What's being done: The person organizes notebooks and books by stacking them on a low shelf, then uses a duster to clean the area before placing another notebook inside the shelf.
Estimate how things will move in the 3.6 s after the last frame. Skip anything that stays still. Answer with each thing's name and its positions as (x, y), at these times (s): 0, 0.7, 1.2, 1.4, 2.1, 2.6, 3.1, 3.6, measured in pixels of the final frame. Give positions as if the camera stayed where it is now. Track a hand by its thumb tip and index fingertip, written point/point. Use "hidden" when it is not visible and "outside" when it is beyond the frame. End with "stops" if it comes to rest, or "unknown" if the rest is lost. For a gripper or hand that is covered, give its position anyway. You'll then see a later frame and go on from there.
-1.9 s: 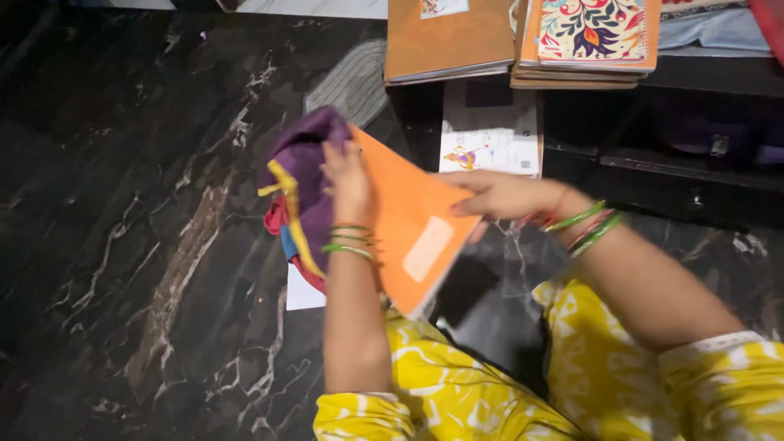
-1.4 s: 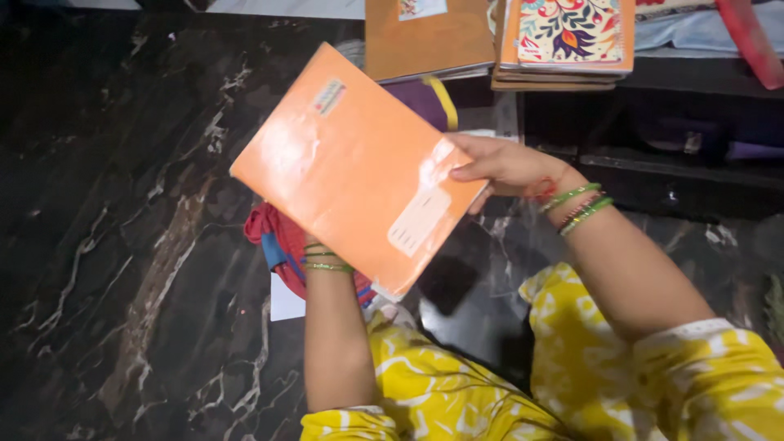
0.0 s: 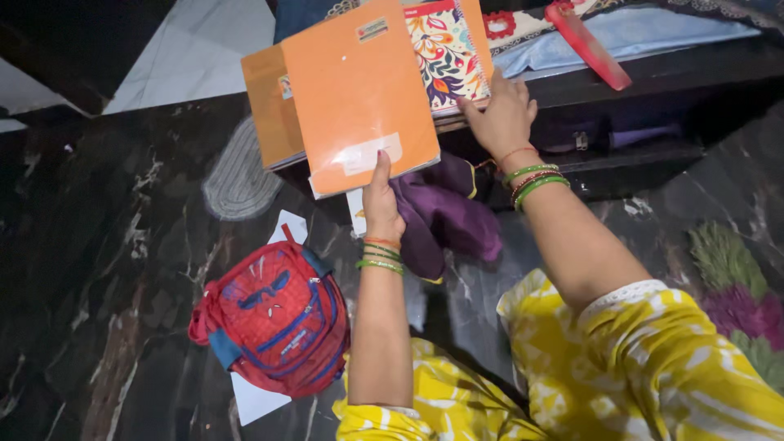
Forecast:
orange notebook: (361, 98) (353, 103) (407, 55) (426, 72) (392, 79) (435, 111) stops
purple cloth with yellow trim: (443, 214) (439, 217) (448, 214) (462, 212) (452, 213) (424, 233) (412, 243) (414, 296)
floral spiral notebook: (443, 59) (455, 65) (585, 27) (566, 28) (490, 14) (432, 56) (421, 72) (421, 72)
white Art and Craft book: (358, 211) (358, 211) (358, 211) (358, 211) (358, 211) (358, 211) (358, 211) (385, 190)
left hand: (378, 153)/(383, 141) (377, 151)/(385, 141) (412, 110)/(417, 116) (424, 117)/(422, 111) (403, 132)/(414, 137) (410, 173)/(400, 177) (378, 252)/(378, 236) (391, 249)/(392, 250)
right hand: (458, 95)/(495, 63) (480, 59)/(509, 27) (649, 55)/(626, 19) (637, 47)/(617, 22) (530, 42)/(511, 27) (451, 108)/(477, 67) (431, 121)/(433, 115) (433, 212)/(443, 202)

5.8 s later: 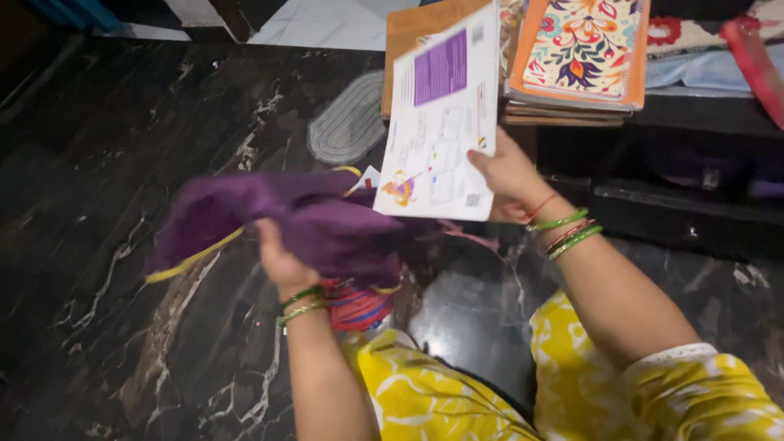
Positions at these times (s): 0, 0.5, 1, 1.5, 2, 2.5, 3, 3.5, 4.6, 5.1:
purple cloth with yellow trim: (294, 227) (384, 191) (351, 240) (418, 144) (424, 269) (383, 227) (423, 285) (487, 279) (684, 219) (575, 282)
white Art and Craft book: (441, 116) (329, 145) (440, 151) (367, 248) (374, 141) (453, 98) (400, 153) (479, 123) (705, 83) (671, 98)
left hand: (281, 227)/(290, 200) (428, 207)/(418, 189) (313, 180)/(343, 170) (327, 189)/(361, 165) (361, 179)/(395, 152) (283, 203)/(316, 165) (378, 196)/(406, 178) (429, 170)/(436, 150) (565, 164)/(605, 149) (485, 95)/(535, 73)
right hand: (466, 155)/(462, 131) (429, 235)/(418, 209) (518, 171)/(504, 144) (434, 219)/(429, 176) (451, 153)/(445, 140) (521, 102)/(536, 69) (429, 246)/(413, 212) (622, 156)/(609, 141) (761, 205)/(732, 175) outside

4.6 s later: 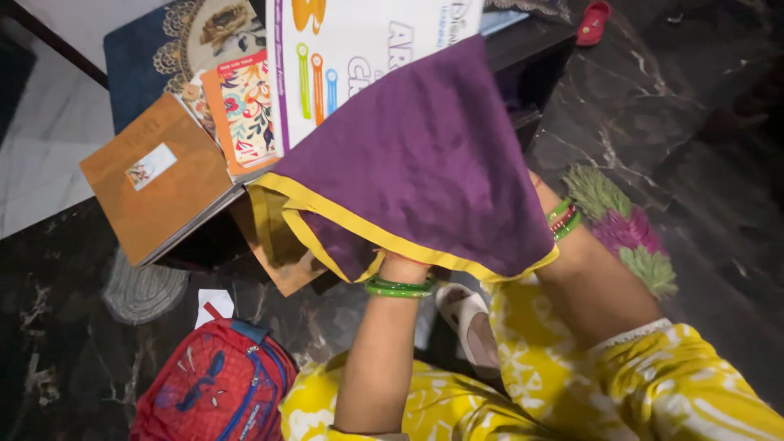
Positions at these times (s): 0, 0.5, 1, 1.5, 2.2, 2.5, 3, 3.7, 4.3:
purple cloth with yellow trim: (416, 172) (386, 266) (176, 301) (315, 342) (267, 285) (248, 287) (238, 281) (246, 287) (305, 324)
white Art and Craft book: (368, 67) (336, 100) (283, 255) (134, 194) (128, 184) (120, 189) (127, 180) (125, 194) (140, 185)
large brown-covered book with label: (279, 251) (279, 251) (279, 251) (279, 251) (279, 251) (279, 251) (279, 251) (279, 251) (291, 230)
left hand: (309, 186)/(333, 154) (193, 176)/(226, 132) (187, 257)/(159, 240) (191, 304)/(171, 305) (204, 279)/(141, 282) (187, 274)/(121, 268) (184, 271)/(135, 256) (186, 270)/(139, 255) (298, 335)/(276, 326)
right hand: (448, 133)/(425, 121) (462, 127)/(431, 108) (391, 243)/(367, 228) (290, 169)/(272, 138) (244, 182)/(233, 171) (241, 201)/(230, 190) (244, 210)/(220, 191) (254, 205)/(215, 185) (344, 238)/(361, 236)

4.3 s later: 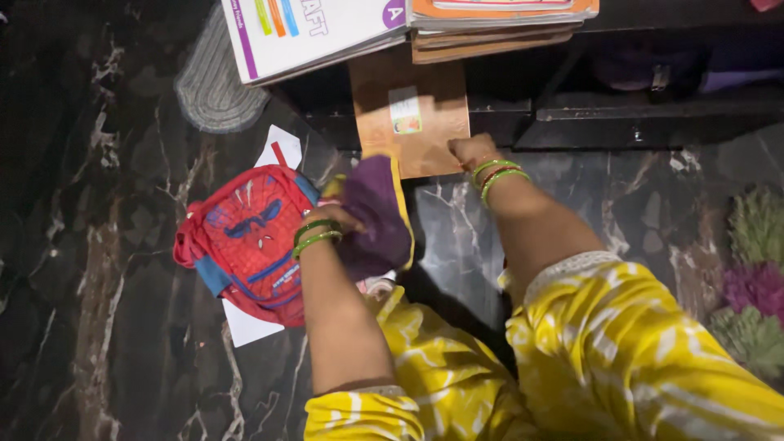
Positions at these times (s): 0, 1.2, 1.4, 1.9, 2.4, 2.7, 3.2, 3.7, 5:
purple cloth with yellow trim: (374, 218) (358, 156) (364, 199) (302, 166) (249, 186) (354, 71) (241, 178) (360, 201) (354, 157)
large brown-covered book with label: (410, 113) (467, 236) (403, 153) (433, 220) (399, 99) (331, 256) (378, 71) outside outside
left hand: (365, 226)/(342, 206) (420, 202)/(419, 196) (438, 185)/(429, 164) (380, 165)/(356, 143) (208, 179)/(236, 150) (235, 173)/(259, 131) (224, 163)/(210, 159) (312, 125)/(274, 100) (324, 119)/(270, 73)
right hand: (452, 146)/(469, 151) (426, 148)/(400, 121) (415, 133)/(383, 102) (421, 153)/(376, 101) (514, 69)/outside (415, 170)/(370, 119) (525, 24)/outside outside (326, 51)/(317, 18)

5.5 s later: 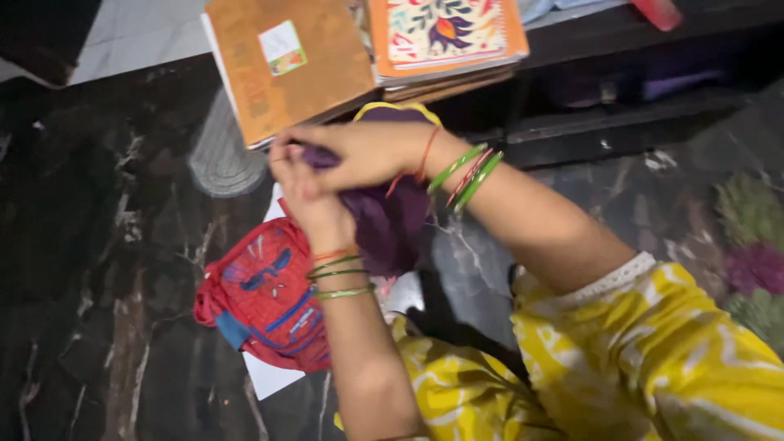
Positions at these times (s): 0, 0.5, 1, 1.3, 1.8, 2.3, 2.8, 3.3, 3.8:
orange notebook: (446, 65) (446, 65) (446, 65) (446, 65) (446, 65) (397, 16) (408, 18) outside outside
purple cloth with yellow trim: (386, 202) (414, 213) (422, 210) (417, 149) (599, 111) (674, 36) stops
floral spiral notebook: (445, 27) (445, 27) (445, 27) (445, 27) (445, 27) (458, 1) (472, 3) outside outside
brown notebook with yellow tag: hidden hidden hidden hidden hidden hidden (440, 104) (421, 45) (437, 25)
brown notebook with yellow tag: hidden hidden hidden hidden hidden hidden (440, 97) (420, 39) (440, 19)
brown notebook with yellow tag: hidden hidden hidden hidden hidden hidden (440, 92) (426, 35) (451, 9)
left hand: (299, 141)/(286, 127) (321, 165)/(338, 155) (355, 150)/(325, 141) (380, 156)/(386, 123) (415, 84)/(400, 69) (397, 89)/(377, 75) (404, 104)/(409, 93) (453, 93)/(443, 75) (479, 89)/(469, 69)
right hand: (314, 196)/(291, 133) (417, 222)/(410, 185) (413, 210)/(424, 165) (409, 220)/(418, 132) (636, 0)/outside (508, 43)/(516, 22) (459, 99)/(477, 32) (478, 98)/(512, 24) (498, 88)/(523, 0)

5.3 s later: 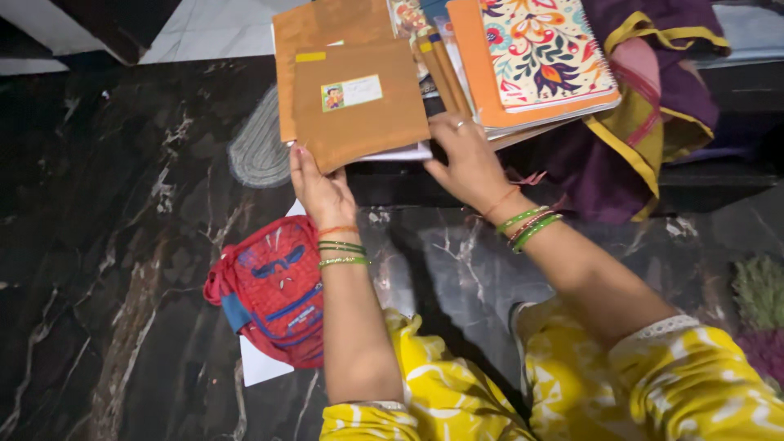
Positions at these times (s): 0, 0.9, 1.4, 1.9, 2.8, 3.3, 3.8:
orange notebook: (478, 67) (488, 83) (488, 83) (487, 70) (486, 56) (489, 69) (489, 69)
floral spiral notebook: (545, 49) (554, 67) (554, 67) (554, 61) (558, 49) stops
brown notebook with yellow tag: (359, 100) (320, 93) (321, 87) (373, 44) (373, 44) (373, 44) hidden
brown notebook with yellow tag: (439, 80) (451, 103) (451, 103) (451, 93) (409, 90) (348, 85) (344, 76)
brown notebook with yellow tag: (451, 76) (463, 100) (463, 100) (463, 87) (464, 90) (470, 99) (470, 99)
left hand: (301, 153)/(297, 141) (334, 151)/(301, 142) (336, 152)/(304, 144) (465, 136)/(477, 128) (357, 133)/(357, 116) (308, 158)/(305, 142) (324, 152)/(300, 139)
right hand: (431, 162)/(431, 133) (402, 146)/(413, 110) (402, 152)/(407, 103) (473, 156)/(476, 114) (476, 137)/(477, 122) (408, 134)/(415, 107) (407, 129)/(410, 98)

